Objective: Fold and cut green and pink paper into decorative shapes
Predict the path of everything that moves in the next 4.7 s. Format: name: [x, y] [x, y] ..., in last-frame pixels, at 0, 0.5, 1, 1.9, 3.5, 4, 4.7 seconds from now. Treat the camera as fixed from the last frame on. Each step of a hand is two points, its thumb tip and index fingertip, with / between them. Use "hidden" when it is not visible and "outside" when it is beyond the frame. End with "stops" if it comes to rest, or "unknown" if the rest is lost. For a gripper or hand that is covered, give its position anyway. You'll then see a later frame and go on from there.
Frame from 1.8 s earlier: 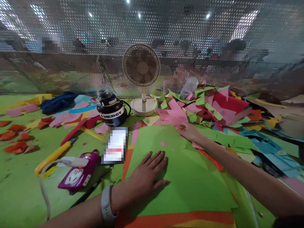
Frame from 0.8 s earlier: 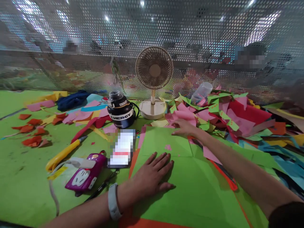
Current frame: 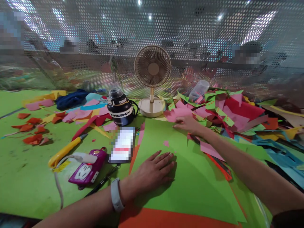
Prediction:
green paper sheet: [165, 134] [168, 136] [180, 126] [163, 177] [160, 176] [161, 177] [164, 172]
orange paper strip with pink scrap: hidden hidden hidden [183, 143] [179, 127] [206, 109] [245, 82]
left hand: [171, 179]/[176, 164] [165, 170]/[170, 168] [163, 165]/[168, 162] [171, 204]/[185, 187] [176, 215]/[183, 195] [176, 205]/[185, 193] [176, 197]/[187, 184]
right hand: [172, 127]/[176, 128] [182, 127]/[179, 129] [191, 119]/[186, 118] [175, 154]/[176, 162] [191, 121]/[185, 120] unknown

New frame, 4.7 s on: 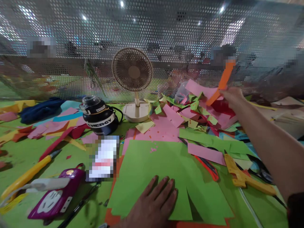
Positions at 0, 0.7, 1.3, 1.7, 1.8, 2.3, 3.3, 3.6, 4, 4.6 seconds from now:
green paper sheet: [152, 182] [151, 182] [151, 182] [151, 182] [151, 183] [150, 182] [151, 182] [150, 176] [156, 174] [157, 180]
orange paper strip with pink scrap: [223, 81] [207, 99] stops
left hand: [166, 208]/[176, 192] [171, 217]/[177, 192] [168, 214]/[177, 193] [165, 217]/[177, 193] [165, 217]/[177, 193] [172, 221]/[177, 194] [173, 220]/[178, 193] [165, 203]/[174, 181] [164, 204]/[166, 187] [160, 202]/[166, 178]
right hand: [218, 86]/[222, 83] [171, 128]/[169, 124] unknown

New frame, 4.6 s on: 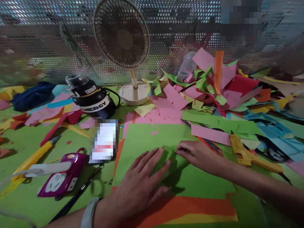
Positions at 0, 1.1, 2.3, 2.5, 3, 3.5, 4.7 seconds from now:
left hand: [163, 182]/[169, 160] [168, 201]/[171, 167] [165, 197]/[169, 166] [165, 196]/[169, 165] [163, 198]/[168, 167] [162, 198]/[167, 169] [169, 198]/[170, 167]
right hand: [177, 152]/[178, 155] [185, 205]/[172, 166] [184, 201]/[169, 164] [183, 198]/[169, 163] [183, 198]/[170, 163] [184, 200]/[170, 164] [182, 193]/[172, 159]

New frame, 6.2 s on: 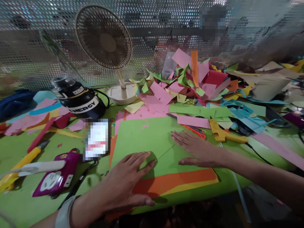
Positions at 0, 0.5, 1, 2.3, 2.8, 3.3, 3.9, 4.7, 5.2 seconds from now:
green paper sheet: [154, 146] [153, 148] [154, 148] [171, 118] [155, 119] [165, 129] [170, 139] [172, 144] [168, 139]
left hand: [151, 206]/[157, 164] [144, 212]/[154, 167] [127, 211]/[146, 175] [158, 125]/[164, 135] [154, 128]/[149, 131] [161, 133]/[156, 136] [158, 127]/[159, 129] [167, 164]/[169, 145] [170, 166]/[166, 151]
right hand: [180, 166]/[171, 138] [166, 186]/[156, 151] [178, 169]/[171, 139] [192, 121]/[190, 124] [190, 129]/[180, 123] [178, 148]/[166, 148] [185, 159]/[167, 160] [180, 157]/[171, 159] [165, 137]/[165, 134]

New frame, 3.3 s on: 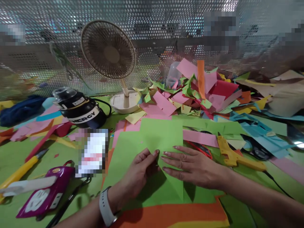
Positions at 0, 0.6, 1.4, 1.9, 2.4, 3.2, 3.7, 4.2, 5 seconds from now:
green paper sheet: [164, 147] [170, 159] [172, 165] [168, 158] [166, 157] [174, 176] [176, 174] [177, 173] [179, 160]
left hand: [159, 154]/[153, 155] [157, 144]/[158, 145] [164, 189]/[168, 165] [168, 194]/[165, 171] [166, 196]/[162, 159] [164, 192]/[164, 159] [163, 190]/[165, 159] [164, 190]/[165, 158] [170, 190]/[168, 158]
right hand: [178, 172]/[164, 171] [185, 187]/[165, 185] [180, 184]/[170, 185] [164, 156]/[165, 151] [163, 157]/[162, 144] [182, 158]/[180, 149] [185, 152]/[182, 141] [187, 147]/[185, 139] [183, 144]/[179, 140]

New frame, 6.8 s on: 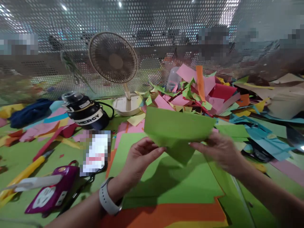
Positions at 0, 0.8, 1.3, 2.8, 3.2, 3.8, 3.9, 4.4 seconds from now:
green paper sheet: [177, 132] [173, 167] [169, 153] [174, 150] [176, 150] [174, 148] [175, 148] [171, 153]
left hand: [164, 149]/[161, 143] [152, 181]/[161, 172] [154, 159]/[153, 161] [172, 204]/[177, 164] [172, 202]/[178, 165] [171, 202]/[177, 165] [168, 204]/[175, 166] [153, 213]/[160, 168]
right hand: [191, 146]/[186, 139] [191, 182]/[179, 164] [177, 156]/[182, 160] [180, 151]/[185, 152] [186, 146]/[186, 145] [180, 197]/[173, 160] [181, 197]/[174, 160] [178, 168]/[181, 163]

